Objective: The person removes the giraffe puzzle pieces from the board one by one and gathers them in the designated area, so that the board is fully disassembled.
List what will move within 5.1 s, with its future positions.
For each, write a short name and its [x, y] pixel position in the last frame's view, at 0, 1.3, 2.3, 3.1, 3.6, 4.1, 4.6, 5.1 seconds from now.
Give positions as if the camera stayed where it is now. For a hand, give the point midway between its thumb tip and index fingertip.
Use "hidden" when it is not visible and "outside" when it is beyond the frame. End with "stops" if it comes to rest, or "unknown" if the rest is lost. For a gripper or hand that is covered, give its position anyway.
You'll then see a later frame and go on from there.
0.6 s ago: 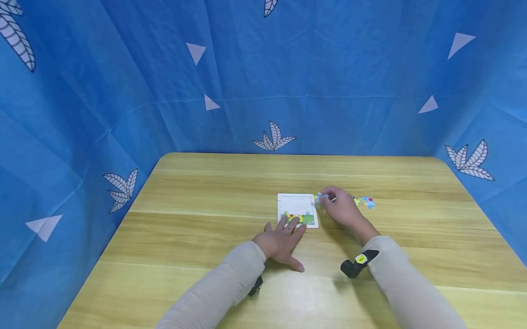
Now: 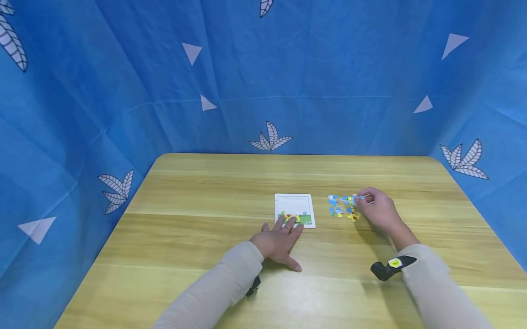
light blue puzzle piece: [357, 199] [369, 213] hidden [369, 214] stops
right hand: [356, 196] [370, 208] [349, 196] [304, 202] [290, 208] stops

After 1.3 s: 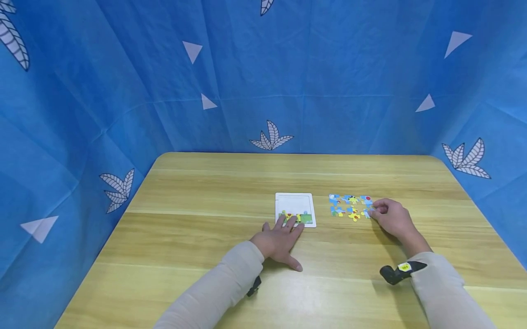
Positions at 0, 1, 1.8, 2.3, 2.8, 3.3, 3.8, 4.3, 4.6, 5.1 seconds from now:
green corner puzzle piece: [282, 217] [282, 217] [282, 217] [282, 217] [284, 217] [284, 217] [284, 216] [288, 211] [298, 209] [320, 209]
right hand: [371, 208] [350, 196] [305, 201] [290, 208] [288, 211] [288, 210] [288, 210] [293, 207] [301, 203] [322, 202]

